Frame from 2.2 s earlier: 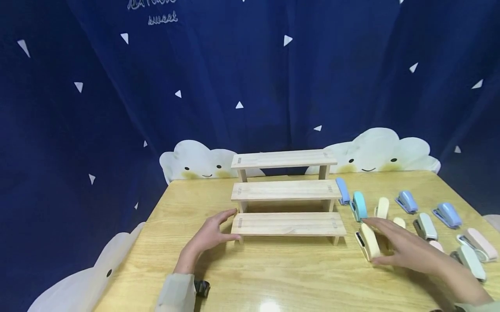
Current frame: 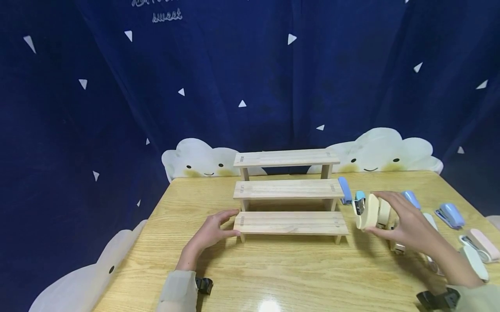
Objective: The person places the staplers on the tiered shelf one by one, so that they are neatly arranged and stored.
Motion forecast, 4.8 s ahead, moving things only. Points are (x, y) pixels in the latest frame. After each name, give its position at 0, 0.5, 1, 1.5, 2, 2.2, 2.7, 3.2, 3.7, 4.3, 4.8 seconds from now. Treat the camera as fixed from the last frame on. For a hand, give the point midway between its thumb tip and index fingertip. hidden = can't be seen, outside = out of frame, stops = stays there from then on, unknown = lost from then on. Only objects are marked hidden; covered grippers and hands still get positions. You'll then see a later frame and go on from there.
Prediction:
cream stapler: (368, 212) (350, 191) (324, 172) (299, 155) (274, 149) (267, 148) (254, 149) (251, 151) stops
right hand: (371, 213) (353, 191) (328, 171) (302, 155) (275, 148) (268, 148) (255, 148) (252, 151) (251, 151) (273, 149) (314, 155)

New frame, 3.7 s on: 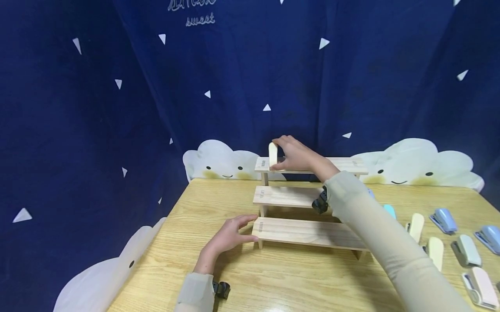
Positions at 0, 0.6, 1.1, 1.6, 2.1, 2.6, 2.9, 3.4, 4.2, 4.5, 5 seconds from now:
turquoise stapler: (389, 212) (389, 212) (389, 212) (389, 212) (389, 212) (392, 220) (392, 220) (396, 208) (392, 166) (372, 159) (341, 154)
right hand: (274, 156) (297, 154) (341, 163) (381, 185) (390, 207) (389, 219) (390, 219) (397, 206) (396, 168) (378, 160) (346, 154)

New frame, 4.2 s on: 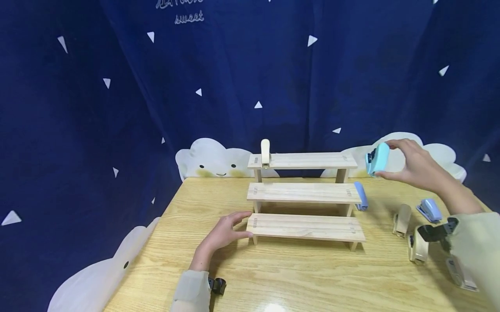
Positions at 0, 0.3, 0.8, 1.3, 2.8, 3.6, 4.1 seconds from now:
turquoise stapler: (378, 159) (360, 153) (331, 149) (308, 149) (287, 152) stops
right hand: (383, 162) (366, 154) (336, 149) (312, 150) (291, 148) (364, 165) (362, 188)

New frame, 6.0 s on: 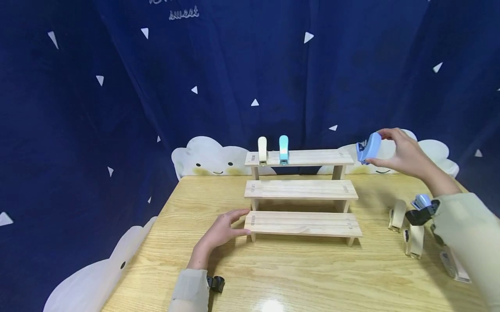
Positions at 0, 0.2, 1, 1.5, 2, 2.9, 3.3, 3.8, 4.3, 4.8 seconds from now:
blue stapler: (370, 148) (360, 145) (316, 146) (307, 149) stops
right hand: (375, 149) (366, 145) (320, 146) (310, 148) (308, 147) (376, 168) (392, 189) (397, 208) (396, 213) (393, 208)

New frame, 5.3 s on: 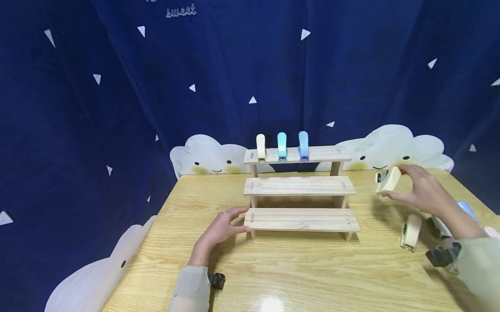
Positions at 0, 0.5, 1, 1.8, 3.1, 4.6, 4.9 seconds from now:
cream stapler: (388, 182) (370, 152) (341, 142) (327, 145) stops
cream stapler: (411, 232) (411, 232) (411, 232) (411, 232) (411, 232) (406, 227) (399, 211)
right hand: (393, 182) (374, 153) (345, 142) (328, 145) (402, 183) (409, 225) (404, 211)

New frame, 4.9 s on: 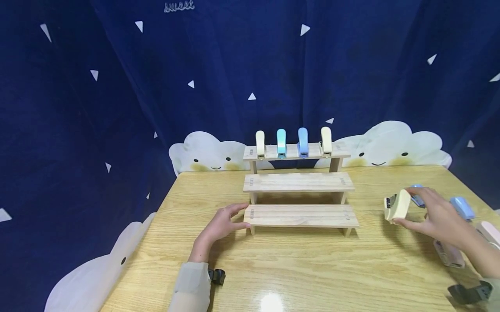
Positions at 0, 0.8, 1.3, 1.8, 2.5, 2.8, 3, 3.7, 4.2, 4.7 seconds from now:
cream stapler: (398, 206) (351, 169) (308, 168) (281, 173) (264, 177) stops
right hand: (402, 207) (356, 170) (312, 168) (283, 172) (265, 176) (264, 175) (263, 176) (286, 174) (352, 187) (410, 210)

